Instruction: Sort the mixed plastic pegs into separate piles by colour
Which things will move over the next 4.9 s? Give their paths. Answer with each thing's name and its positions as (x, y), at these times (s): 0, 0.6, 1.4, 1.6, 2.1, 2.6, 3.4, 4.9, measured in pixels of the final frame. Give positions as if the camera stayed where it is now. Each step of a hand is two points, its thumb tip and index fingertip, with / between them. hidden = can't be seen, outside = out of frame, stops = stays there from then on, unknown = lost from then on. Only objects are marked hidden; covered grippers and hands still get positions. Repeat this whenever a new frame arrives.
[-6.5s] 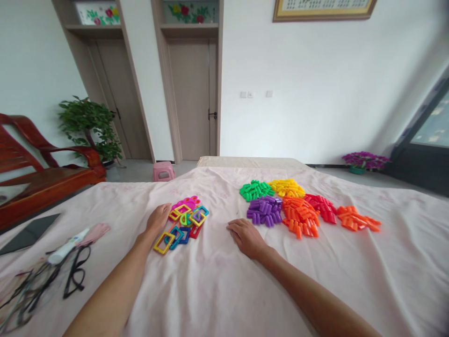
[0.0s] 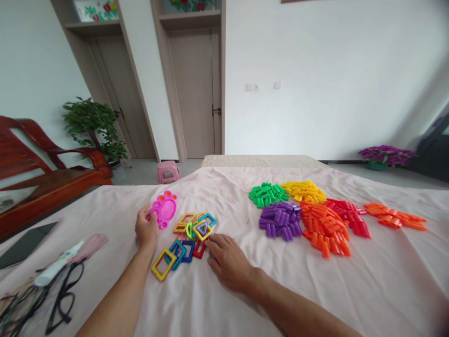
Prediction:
red and yellow square tile: (203, 230) (203, 230) (212, 218) (214, 220) (214, 222) (224, 210) (234, 213) (236, 214)
purple triangle tile: (203, 228) (204, 229) (212, 218) (214, 220) (210, 217) (197, 209) (194, 205) (194, 205)
blue square tile: (207, 221) (207, 221) (207, 221) (207, 221) (207, 221) (207, 221) (207, 221) (209, 207)
left hand: (155, 211)/(150, 204) (199, 241)/(207, 224) (211, 218)/(212, 221) (213, 220)/(214, 221) (214, 221)/(217, 213) (199, 208)/(197, 205) (200, 230)/(204, 224) (195, 214)/(193, 219)
right hand: (211, 261)/(201, 244) (225, 243)/(214, 227) (219, 223)/(217, 225) (221, 221)/(219, 225) (219, 222)/(219, 226) (231, 209)/(231, 214) (229, 224)/(222, 222) (229, 229)/(222, 229)

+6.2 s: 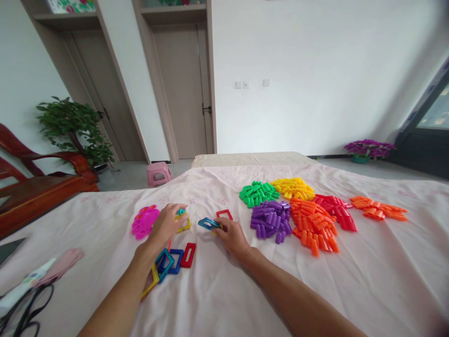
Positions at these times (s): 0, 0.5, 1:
blue square tile: (208, 224) (195, 212) (194, 220)
left hand: (191, 217)/(191, 211) (194, 211)/(195, 211) (199, 222)/(203, 223)
right hand: (214, 231)/(211, 228) (210, 232)/(207, 223) (215, 227)/(211, 217)

